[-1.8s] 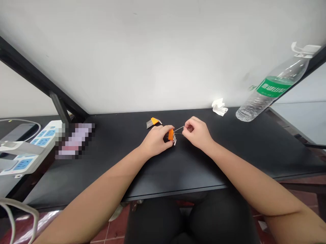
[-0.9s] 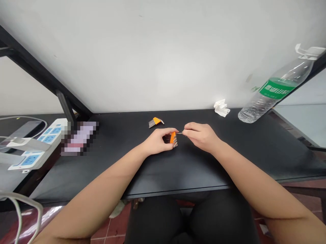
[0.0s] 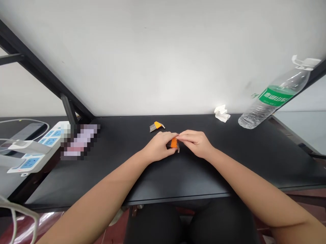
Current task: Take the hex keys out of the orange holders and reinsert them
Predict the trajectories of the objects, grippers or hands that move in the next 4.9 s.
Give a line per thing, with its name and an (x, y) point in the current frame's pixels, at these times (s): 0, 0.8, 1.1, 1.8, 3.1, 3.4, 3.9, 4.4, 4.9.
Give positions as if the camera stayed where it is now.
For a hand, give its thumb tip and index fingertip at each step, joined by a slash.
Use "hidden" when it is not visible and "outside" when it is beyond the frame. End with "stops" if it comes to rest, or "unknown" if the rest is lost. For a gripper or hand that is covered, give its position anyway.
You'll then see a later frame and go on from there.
orange hex key holder: (174, 144) (170, 140) (166, 135) (167, 136) (168, 138) (171, 140) stops
silver hex key: (180, 135) (180, 132) (176, 127) (174, 132) (174, 133) (175, 135) hidden hidden hidden
left hand: (174, 147)/(179, 136) (170, 142)/(174, 134) (166, 139)/(168, 129) (166, 139)/(169, 131) (166, 141)/(169, 132) (170, 144)/(173, 136) stops
right hand: (184, 138)/(177, 140) (183, 139)/(183, 136) (178, 130)/(178, 128) (175, 134)/(177, 132) (176, 134)/(178, 133) (173, 132)/(177, 134) (171, 135)/(176, 138) (172, 136)/(173, 137) (174, 138)/(174, 140)

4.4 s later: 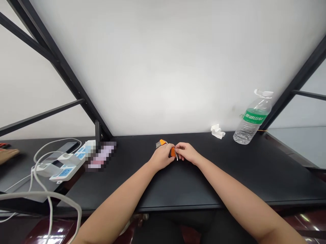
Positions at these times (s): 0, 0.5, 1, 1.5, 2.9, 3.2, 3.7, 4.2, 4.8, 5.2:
orange hex key holder: (173, 152) (173, 153) (174, 153) (174, 153) hidden (191, 142) stops
orange hex key holder: (162, 142) (162, 142) (162, 142) (162, 142) (166, 145) (173, 148) (172, 149) (172, 151) (171, 152) (169, 153)
bunch of silver hex keys: (158, 144) (158, 144) (158, 144) (158, 144) hidden hidden (169, 149) (169, 148) (174, 150) (174, 150)
left hand: (172, 156)/(174, 149) (173, 158)/(175, 151) (173, 156)/(180, 145) (173, 157)/(177, 139) (167, 147)/(167, 143) (173, 149)/(174, 151) (174, 149)/(176, 149) (173, 148)/(174, 149) (171, 148)/(173, 149) (170, 148)/(171, 149)
right hand: (175, 150)/(175, 151) (176, 152)/(176, 154) (177, 149)/(179, 152) (179, 152)/(180, 153) (182, 144)/(181, 143) (175, 151)/(174, 150) (175, 147)/(174, 150) (176, 148)/(174, 151) (178, 148)/(176, 150) (177, 151)/(178, 153)

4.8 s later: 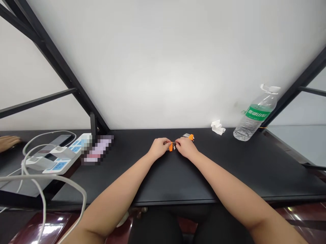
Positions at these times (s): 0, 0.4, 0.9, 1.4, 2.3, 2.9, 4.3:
orange hex key holder: (171, 147) (169, 148) (170, 148) (169, 147) (164, 145) (166, 146) (169, 148)
bunch of silver hex keys: (174, 145) (173, 145) (174, 145) (175, 145) (177, 146) (182, 146) (173, 150)
left hand: (171, 143)/(172, 144) (169, 143)/(170, 144) (170, 143)/(171, 144) (168, 143)/(169, 144) (166, 149)/(166, 141) (168, 151)/(169, 144) (171, 153)/(171, 149)
right hand: (178, 143)/(176, 145) (176, 146)/(178, 148) (177, 147)/(178, 146) (178, 144)/(179, 146) (183, 147)/(180, 146) (190, 145)/(188, 146) (176, 153)/(175, 154)

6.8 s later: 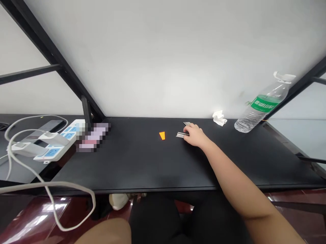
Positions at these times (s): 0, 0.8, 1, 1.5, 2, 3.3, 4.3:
orange hex key holder: (162, 136) (162, 136) (162, 136) (166, 134) (168, 133) (169, 135) (171, 135)
silver hex key: hidden hidden hidden (183, 132) (176, 130) (173, 131) hidden

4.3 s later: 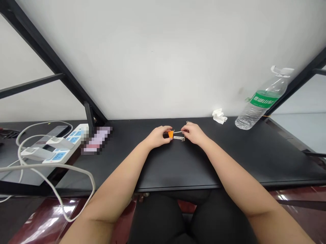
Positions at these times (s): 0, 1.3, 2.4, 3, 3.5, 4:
orange hex key holder: (171, 135) (174, 130) (170, 128) stops
silver hex key: (178, 132) (177, 126) (174, 124) stops
left hand: (171, 139)/(173, 129) (172, 134)/(177, 125) (170, 134)/(172, 121) (170, 134)/(172, 121) (170, 134)/(171, 120) (171, 133)/(169, 120)
right hand: (185, 132)/(181, 133) (177, 126)/(178, 131) (184, 133)/(183, 132) (184, 129)/(182, 129) stops

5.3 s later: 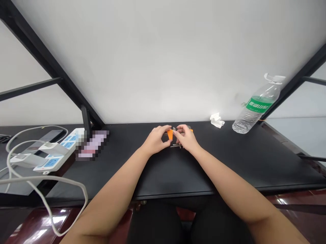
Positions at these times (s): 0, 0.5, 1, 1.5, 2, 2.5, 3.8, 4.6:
silver hex key: hidden hidden hidden hidden (180, 143) (175, 133) (175, 136) (174, 136)
right hand: (174, 132)/(176, 130) (174, 130)/(176, 134) (175, 131)/(177, 130) (175, 132)/(175, 129) (186, 146)/(185, 146) (181, 134)/(178, 135) (174, 137)/(175, 136) (175, 137)/(174, 135)

